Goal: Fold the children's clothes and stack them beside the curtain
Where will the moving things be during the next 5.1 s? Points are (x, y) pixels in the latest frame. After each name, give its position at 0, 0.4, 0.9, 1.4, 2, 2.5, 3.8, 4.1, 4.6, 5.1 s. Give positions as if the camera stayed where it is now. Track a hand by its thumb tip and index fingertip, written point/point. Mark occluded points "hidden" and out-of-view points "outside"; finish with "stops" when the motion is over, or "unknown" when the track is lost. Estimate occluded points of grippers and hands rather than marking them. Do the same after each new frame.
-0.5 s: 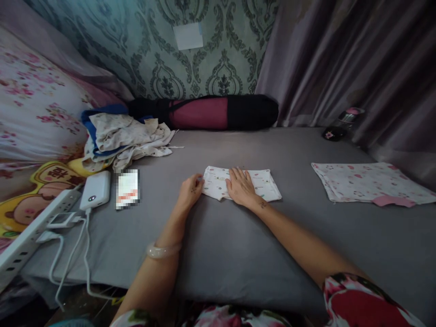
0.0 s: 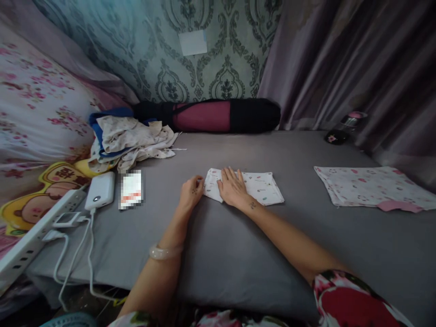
left hand: (203, 181)/(204, 179) (202, 180)/(203, 180) (200, 179)/(201, 180) (198, 178)/(200, 179) (210, 184)/(216, 175) (217, 187)/(219, 177) (226, 194)/(223, 181) (224, 194)/(222, 181) unknown
right hand: (219, 181)/(223, 170) (217, 182)/(221, 172) (208, 181)/(211, 170) (202, 181)/(206, 172) (217, 181)/(217, 171) (223, 181)/(224, 171) (239, 184)/(243, 174) (247, 183)/(251, 174) (249, 184)/(254, 175) (252, 182)/(260, 173)

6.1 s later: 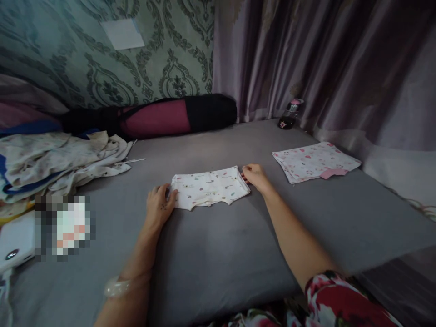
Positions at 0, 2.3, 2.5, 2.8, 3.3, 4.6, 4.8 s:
folded white baby top with small dark print: (209, 187) (302, 156) (305, 155) (305, 159) (298, 163) (303, 161) (303, 161)
left hand: (176, 191)/(172, 186) (293, 152)/(291, 155) (297, 153)/(293, 154) (299, 156)/(294, 157) (289, 162)/(287, 159) (303, 176)/(303, 172) (292, 178)/(291, 170)
right hand: (242, 167)/(240, 172) (342, 141)/(345, 140) (347, 138)/(350, 135) (350, 140)/(350, 138) (345, 148)/(344, 146) (305, 153)/(305, 150) (306, 153)/(305, 149)

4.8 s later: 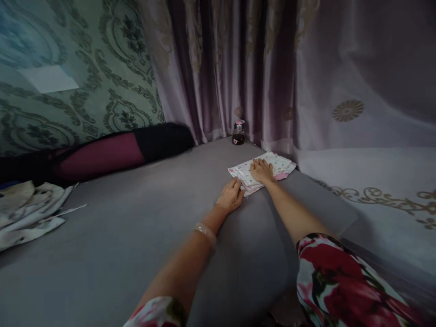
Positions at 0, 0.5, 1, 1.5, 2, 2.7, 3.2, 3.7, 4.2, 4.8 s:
long-sleeved white baby shirt with pastel print: (22, 204) (22, 204) (22, 204) (22, 204) (22, 204) (22, 204) outside outside (23, 212) (96, 203)
left hand: (243, 191)/(243, 183) (174, 208)/(174, 199) (148, 218)/(147, 207) (150, 217)/(150, 206) (150, 215)/(151, 204) outside/(2, 237) outside unknown
right hand: (253, 164)/(253, 160) (236, 172)/(236, 167) (260, 166)/(271, 165) (258, 166)/(267, 164) (182, 199)/(189, 189) (159, 219)/(165, 205) (159, 218)/(165, 205) (159, 219)/(164, 205) (160, 214)/(164, 204) (148, 192)/(148, 190)

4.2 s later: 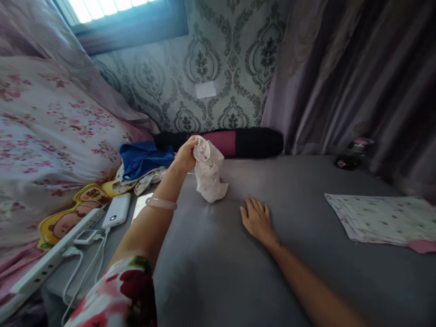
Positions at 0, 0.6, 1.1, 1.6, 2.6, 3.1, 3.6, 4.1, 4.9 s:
long-sleeved white baby shirt with pastel print: (208, 169) (230, 179) (263, 200) (263, 205) (255, 206) (247, 186) (254, 172) (250, 165) (247, 210)
left hand: (201, 141)/(199, 140) (251, 161)/(252, 153) (265, 176)/(254, 177) (258, 176)/(253, 174) (217, 183)/(218, 179) (208, 171)/(209, 170) (211, 141)/(209, 145) unknown
right hand: (244, 207)/(246, 200) (255, 186)/(253, 183) (282, 180)/(280, 185) (273, 183)/(271, 183) (279, 196)/(273, 191) (305, 181)/(298, 179) (304, 139)/(304, 144) (297, 139)/(295, 144) (313, 154)/(307, 157)

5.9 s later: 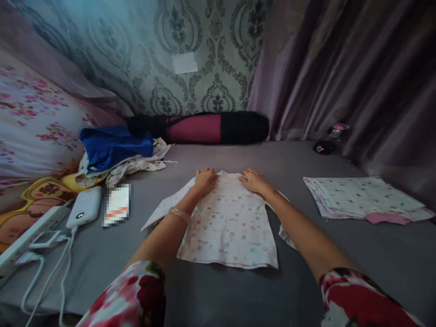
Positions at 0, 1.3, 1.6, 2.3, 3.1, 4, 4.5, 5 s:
long-sleeved white baby shirt with pastel print: (228, 220) (231, 204) (230, 203) (229, 202) hidden (225, 199) stops
left hand: (216, 176)/(213, 176) (237, 176)/(239, 176) (251, 180)/(255, 176) (254, 182)/(254, 174) (262, 186)/(256, 173) (258, 193)/(258, 193) (225, 186)/(226, 188) (160, 192)/(162, 194)
right hand: (241, 178)/(242, 177) (259, 167)/(258, 175) unknown

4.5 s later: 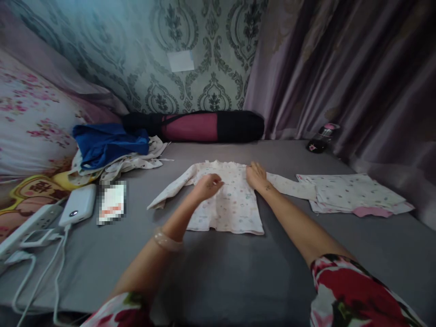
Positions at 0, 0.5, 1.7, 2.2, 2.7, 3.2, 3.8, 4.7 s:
left hand: (221, 183)/(222, 185) (156, 189)/(158, 191) (151, 175)/(154, 168) (156, 175)/(153, 167) (185, 203)/(183, 204) (191, 217)/(188, 204) (192, 206)/(191, 199) (193, 187)/(190, 179)
right hand: (245, 172)/(243, 171) (227, 172)/(233, 164) (192, 173)/(197, 164) (191, 174)/(195, 166) (250, 184)/(247, 184) (252, 216)/(251, 206) (254, 217)/(252, 214) (253, 189)/(250, 186)

